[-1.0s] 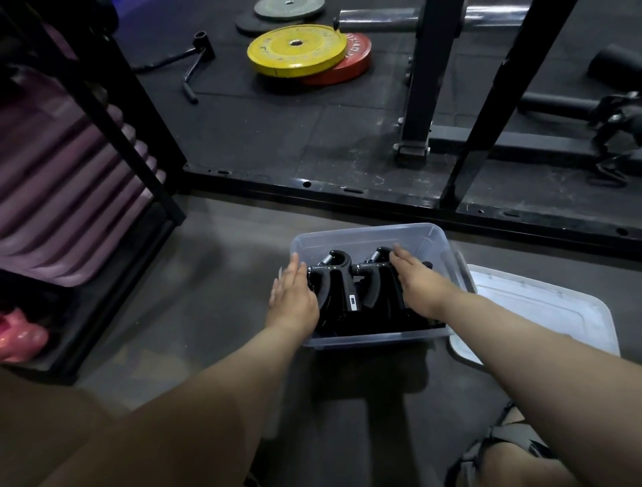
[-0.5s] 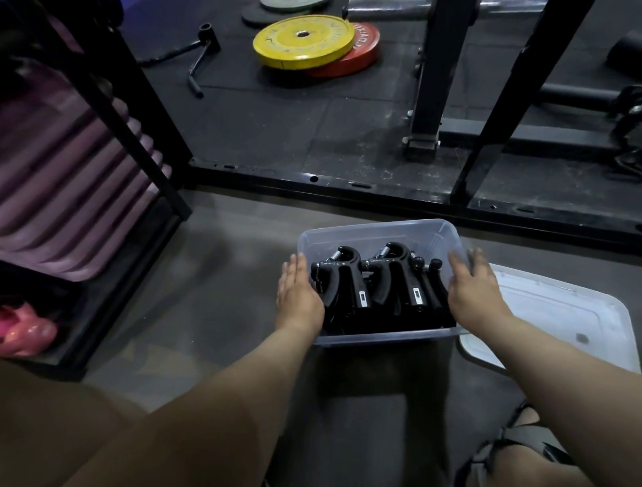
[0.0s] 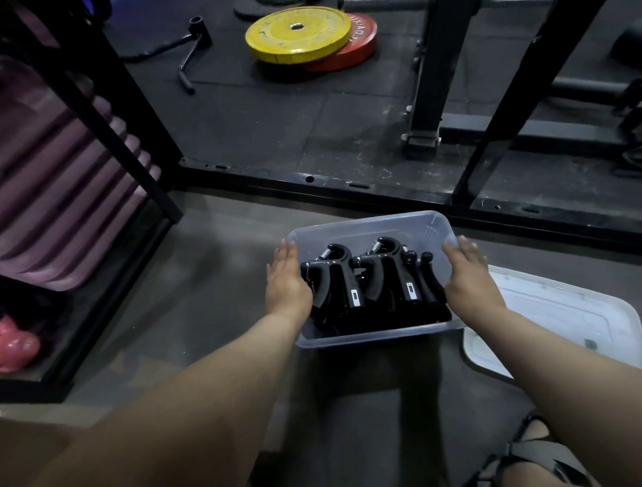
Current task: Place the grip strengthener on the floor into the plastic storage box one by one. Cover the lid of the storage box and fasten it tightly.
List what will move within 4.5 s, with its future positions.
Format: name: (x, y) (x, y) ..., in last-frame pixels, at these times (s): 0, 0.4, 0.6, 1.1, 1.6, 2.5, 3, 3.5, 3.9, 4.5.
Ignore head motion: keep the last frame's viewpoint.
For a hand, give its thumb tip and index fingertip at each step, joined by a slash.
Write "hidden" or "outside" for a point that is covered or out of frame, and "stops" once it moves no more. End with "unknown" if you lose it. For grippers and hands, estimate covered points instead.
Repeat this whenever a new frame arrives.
clear plastic storage box: (373, 280) (379, 280) (383, 280) (390, 278) (384, 275) (380, 302) (380, 302) (380, 302) (375, 296) (377, 295)
white box lid with gray handle: (557, 323) (557, 323) (538, 322) (529, 309) (539, 250) (378, 252) (378, 278) (371, 277) stops
left hand: (287, 280)/(288, 237) (288, 265)/(284, 235) (291, 267)/(285, 236) (293, 266)/(286, 235) (298, 270)/(287, 243) (280, 276)/(283, 259) (297, 288)/(287, 267) (292, 306)/(288, 289) (294, 276)/(271, 271) (295, 275)/(281, 275)
right hand: (464, 279)/(447, 242) (483, 302)/(489, 308) (459, 344)/(468, 330) (467, 341)/(467, 334) (503, 209)/(519, 164) (490, 236)/(474, 232) (450, 279)/(454, 274) (441, 272)/(463, 250) (435, 264)/(463, 245) (429, 262)/(465, 245)

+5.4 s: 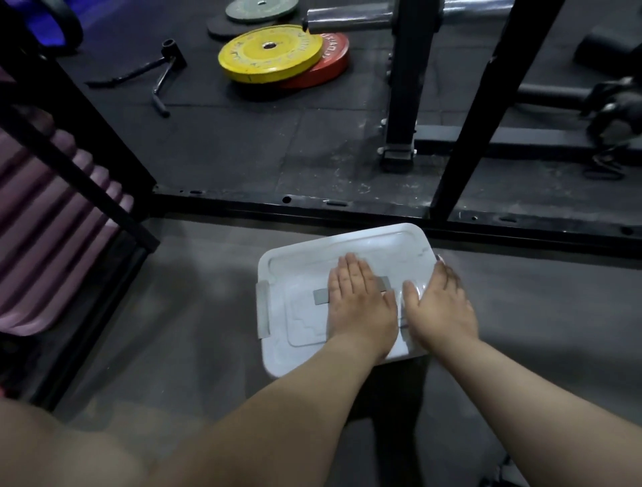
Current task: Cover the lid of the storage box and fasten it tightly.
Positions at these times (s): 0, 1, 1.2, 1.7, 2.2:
left hand: (386, 287)/(356, 256) (411, 282)/(394, 250) (403, 288)/(394, 255) (286, 349)/(273, 320) (277, 323)/(256, 300)
right hand: (409, 280)/(443, 260) (423, 273)/(440, 271) (424, 271)/(439, 272) (434, 281)/(439, 269) (430, 277)/(440, 265)

